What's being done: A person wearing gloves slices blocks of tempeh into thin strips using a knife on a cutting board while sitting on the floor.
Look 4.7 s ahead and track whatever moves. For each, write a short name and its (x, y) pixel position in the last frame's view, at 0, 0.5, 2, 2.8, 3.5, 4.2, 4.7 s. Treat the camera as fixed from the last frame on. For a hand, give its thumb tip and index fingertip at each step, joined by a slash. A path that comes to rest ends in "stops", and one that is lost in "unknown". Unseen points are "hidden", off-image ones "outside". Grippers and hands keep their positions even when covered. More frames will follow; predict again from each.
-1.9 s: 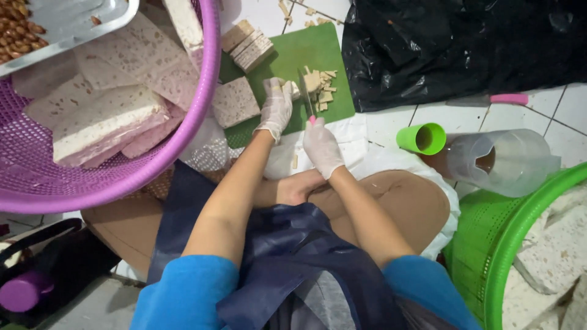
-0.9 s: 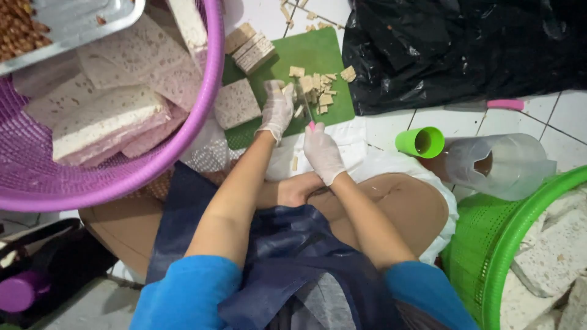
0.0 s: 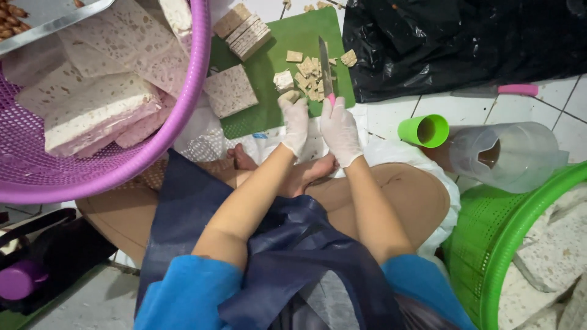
pink-handled knife: (327, 76) (361, 73) (301, 93) (296, 103) (298, 99) (296, 104) (317, 90)
left hand: (301, 99)/(291, 92) (309, 98)/(302, 92) (283, 76)/(278, 74) (284, 75)/(277, 76) (280, 74)/(275, 77) (281, 76)/(278, 79) (271, 77)/(272, 75)
right hand: (325, 100)/(336, 103) (353, 95)/(361, 98) (303, 121)/(313, 123) (301, 125)/(309, 123) (304, 123)/(316, 124) (299, 126)/(309, 127) (321, 109)/(327, 118)

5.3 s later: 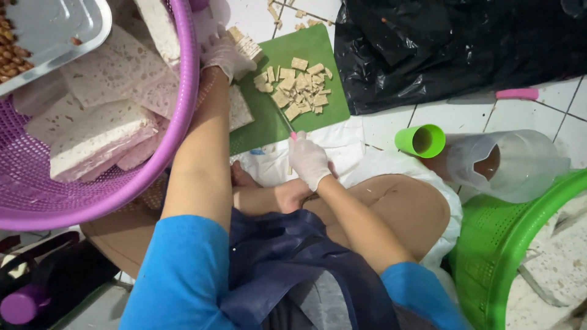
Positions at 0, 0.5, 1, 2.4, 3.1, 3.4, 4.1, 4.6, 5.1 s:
pink-handled knife: (285, 121) (276, 109) (283, 127) (297, 107) (294, 118) (292, 103) (289, 113) (291, 110) (285, 113)
stack of tempeh slices: (242, 47) (244, 50) (258, 91) (273, 103) (273, 105) (272, 104) (271, 106) (268, 107) (267, 108)
left hand: (255, 67)/(218, 31) (240, 65)/(233, 46) (272, 111)/(257, 89) (274, 118)/(273, 99) (286, 100)/(274, 103) (283, 98)/(274, 103) (279, 96)/(269, 101) (275, 97)/(264, 98) (275, 101)/(263, 104)
right hand: (290, 140)/(301, 142) (282, 128)/(287, 131) (285, 137)/(293, 139) (302, 129)/(312, 131) (295, 135)/(304, 135) (295, 131)/(307, 131) (293, 137)/(306, 136) stops

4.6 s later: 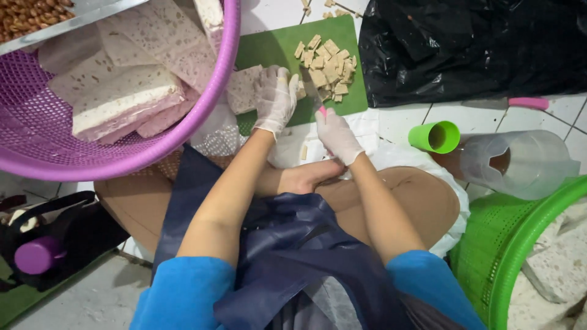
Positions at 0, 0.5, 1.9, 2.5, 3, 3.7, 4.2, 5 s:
pink-handled knife: (314, 93) (305, 97) (310, 86) (299, 98) (297, 95) (294, 98) (293, 96) (290, 101)
stack of tempeh slices: (290, 90) (287, 90) (281, 86) (279, 88) (278, 88) (274, 88) stops
left hand: (299, 79)/(287, 79) (298, 84)/(285, 86) (286, 104)/(282, 80) (289, 85)/(277, 86) (287, 82)/(277, 86) (280, 83)/(269, 84) (282, 84)/(266, 82) (277, 88)/(268, 90)
right hand: (311, 118)/(320, 125) (307, 122)/(319, 123) (311, 109)/(319, 114) (301, 121)/(313, 119) (298, 118)/(311, 119) (295, 120)/(309, 121) (294, 118)/(306, 121) (291, 122)/(304, 124)

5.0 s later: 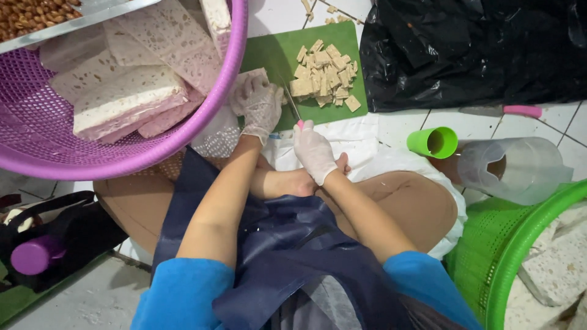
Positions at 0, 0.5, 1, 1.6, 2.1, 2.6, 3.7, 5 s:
pink-handled knife: (293, 106) (292, 108) (303, 91) (296, 112) (307, 94) (362, 61) (389, 59) (539, 70)
green cutting board: (298, 80) (298, 80) (298, 80) (298, 80) (298, 80) (298, 80) (299, 77) outside
square tempeh block: (247, 90) (247, 90) (247, 90) (254, 91) (252, 114) (298, 127) (320, 136) (320, 136)
pile of chopped tempeh pieces: (325, 75) (325, 75) (325, 75) (325, 75) (325, 75) (325, 75) (325, 75) outside
left hand: (280, 93)/(272, 94) (280, 92)/(272, 94) (278, 91)/(272, 91) (260, 116)/(243, 69) (267, 135)/(241, 88) (295, 151)/(295, 104) (251, 91)/(238, 92) outside
right hand: (295, 127)/(307, 129) (292, 128)/(303, 130) (306, 111)/(316, 115) (304, 134)/(315, 135) (314, 113)/(321, 119) (362, 85)/(364, 93) (381, 83)/(385, 90) (512, 88)/(502, 92)

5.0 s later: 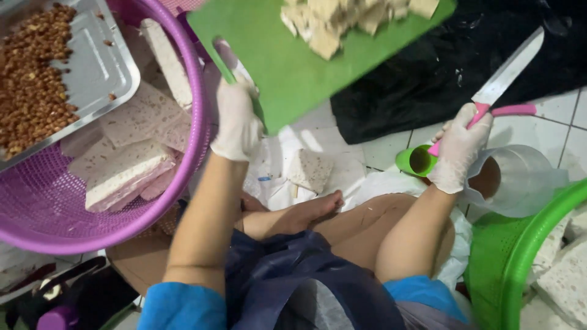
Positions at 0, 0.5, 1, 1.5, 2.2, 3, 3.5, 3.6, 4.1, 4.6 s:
pink-handled knife: (495, 85) (471, 74) (490, 79) (485, 84) (354, 102) (326, 113) (302, 126) stops
green cutting board: (316, 37) (252, 32) (181, 26) (298, 109) (277, 121) stops
square tempeh block: (310, 171) (310, 171) (310, 171) (310, 171) (318, 165) (279, 122) stops
right hand: (474, 106)/(467, 110) (453, 102)/(446, 111) (467, 100)/(460, 105) (460, 103)/(452, 105) (342, 129)/(356, 122) (326, 137)/(341, 130) (303, 147)/(315, 145) (303, 148)/(315, 147) stops

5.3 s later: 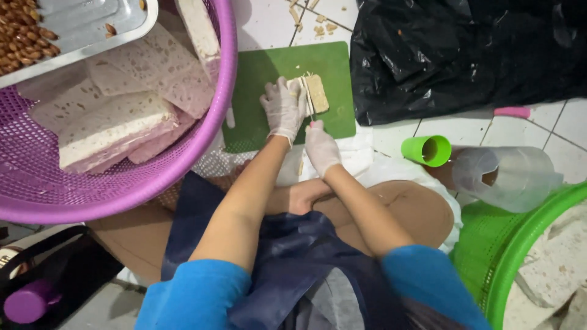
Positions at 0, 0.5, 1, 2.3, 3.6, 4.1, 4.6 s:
pink-handled knife: (309, 104) (308, 107) (306, 107) (304, 105) (302, 111) stops
left hand: (303, 97)/(297, 94) (299, 98)/(295, 96) (296, 98)/(294, 96) (297, 101)/(295, 92) (303, 88)/(283, 88) (287, 87)/(281, 86) (297, 88)/(282, 83)

